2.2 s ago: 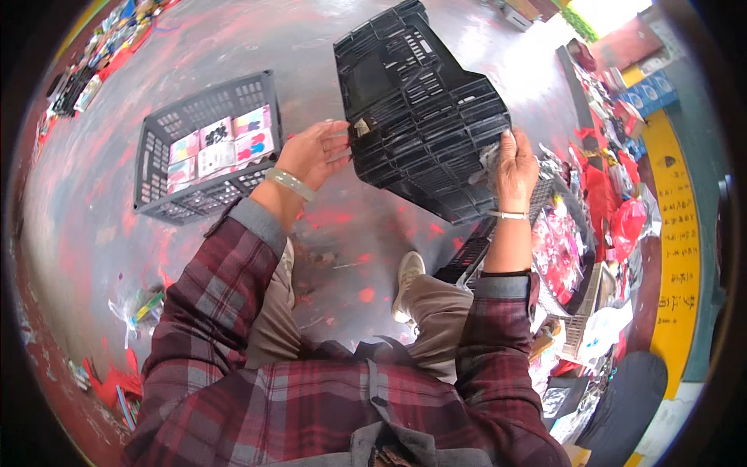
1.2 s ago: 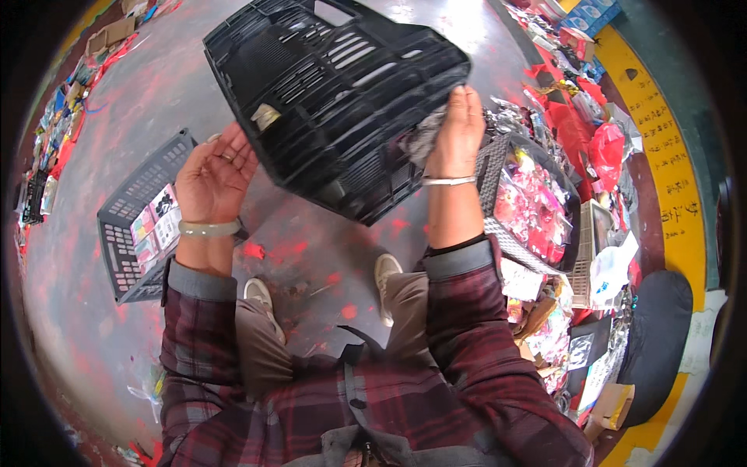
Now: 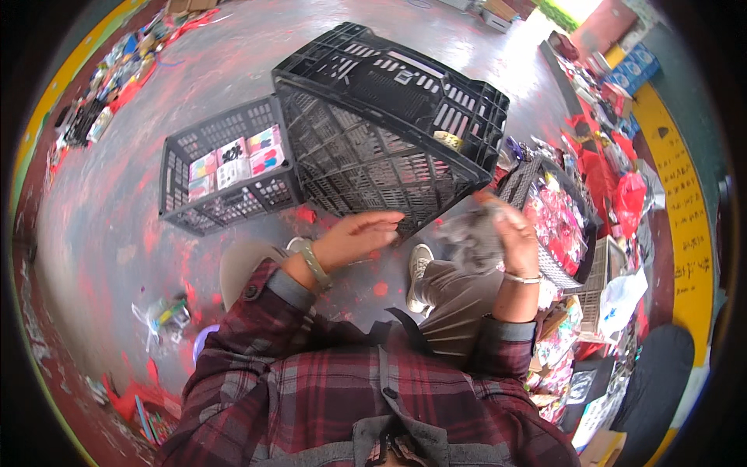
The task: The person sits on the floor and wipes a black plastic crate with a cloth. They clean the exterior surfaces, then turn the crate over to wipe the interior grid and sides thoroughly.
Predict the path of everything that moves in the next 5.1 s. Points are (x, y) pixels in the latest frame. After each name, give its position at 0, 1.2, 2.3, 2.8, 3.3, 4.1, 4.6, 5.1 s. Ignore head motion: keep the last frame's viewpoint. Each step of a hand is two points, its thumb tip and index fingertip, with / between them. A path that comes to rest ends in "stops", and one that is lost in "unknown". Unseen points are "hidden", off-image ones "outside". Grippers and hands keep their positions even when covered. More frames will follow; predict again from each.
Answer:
black plastic crate: (388, 126) (375, 124) (386, 112) (388, 114) (390, 112) (385, 110) (378, 110) (378, 111)
gray cloth: (470, 237) (268, 146) (310, 112) (274, 80) (332, 114) (421, 164) (332, 105) (327, 139)
left hand: (389, 239)/(401, 215) (247, 130)/(255, 119) (333, 135)/(332, 131) (280, 90)/(281, 83) (364, 139)/(361, 133) (426, 195)/(429, 179) (355, 109)/(342, 93) (338, 149)/(338, 153)
right hand: (496, 215)/(486, 201) (444, 150)/(455, 122) (435, 156)/(453, 128) (429, 156)/(448, 128) (435, 147)/(453, 118) (473, 137)/(480, 106) (458, 137)/(470, 106) (445, 135)/(460, 105)

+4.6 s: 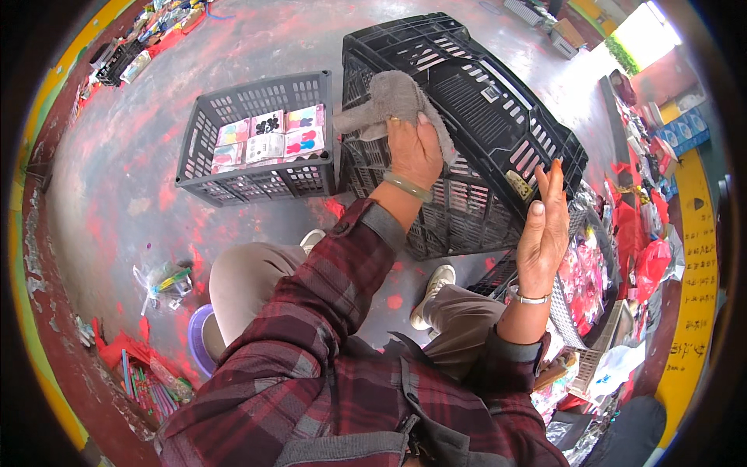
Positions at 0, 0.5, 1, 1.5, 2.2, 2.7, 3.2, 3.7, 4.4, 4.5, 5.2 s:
black plastic crate: (455, 134) (454, 134) (462, 137) (461, 131) (458, 135) (463, 132) (465, 134) stops
gray cloth: (397, 107) (379, 140) (375, 126) (367, 81) (400, 121) (390, 138) (404, 154) (427, 148) (425, 159) (430, 162) (440, 181)
left hand: (424, 120)/(411, 96) (389, 155)/(387, 159) (396, 158)/(393, 152) (383, 98)/(379, 70) (423, 141)/(419, 136) (405, 163)/(406, 154) (414, 186)/(409, 190) (432, 192)/(430, 188) (451, 188)/(443, 191) (450, 190)/(443, 194) (456, 200)/(468, 170)
right hand: (541, 199)/(559, 162) (524, 188)/(549, 157) (510, 189)/(537, 162) (508, 189)/(538, 161) (500, 191)/(533, 161) (501, 186)/(531, 157) (498, 188)/(528, 161) (501, 185)/(530, 159) (497, 185)/(524, 160) stops

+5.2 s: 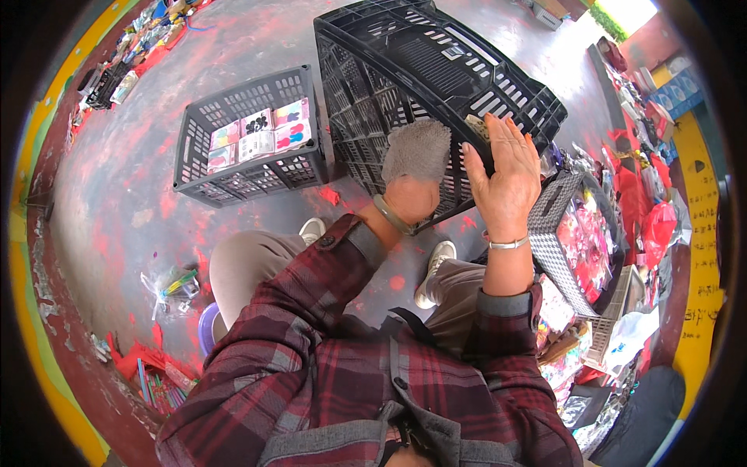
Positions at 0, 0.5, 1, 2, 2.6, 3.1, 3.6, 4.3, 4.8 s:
black plastic crate: (432, 103) (431, 106) (433, 105) (433, 106) (433, 107) (430, 102) (426, 96) (420, 96) (416, 95)
gray cloth: (417, 152) (400, 144) (426, 167) (392, 123) (402, 139) (401, 138) (364, 86) (367, 91) (375, 104)
left hand: (435, 169)/(443, 138) (407, 162)/(414, 145) (442, 178)/(449, 152) (393, 142)/(413, 118) (398, 157)/(412, 126) (405, 142)/(406, 141) (355, 69)/(356, 64) (355, 79)/(359, 68) (367, 93)/(370, 83)

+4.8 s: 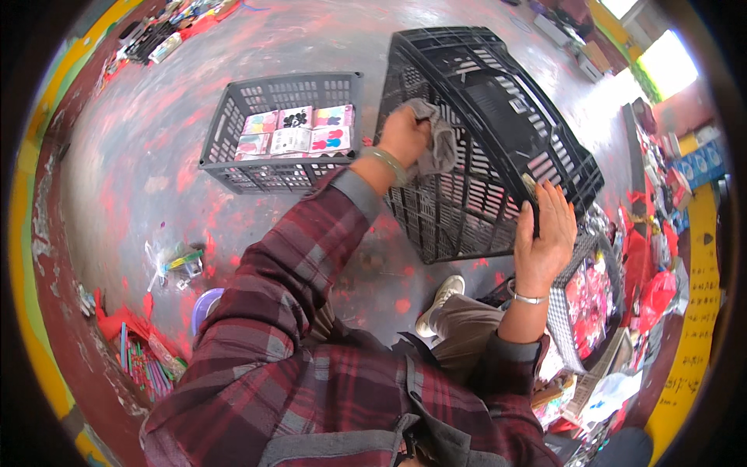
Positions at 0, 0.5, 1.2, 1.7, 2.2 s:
gray cloth: (432, 134) (400, 82) (402, 92) (392, 125) (402, 108)
left hand: (427, 122)/(432, 113) (393, 70)/(391, 64) (401, 82)/(396, 74) (381, 111)/(384, 104) (404, 99)/(405, 99)

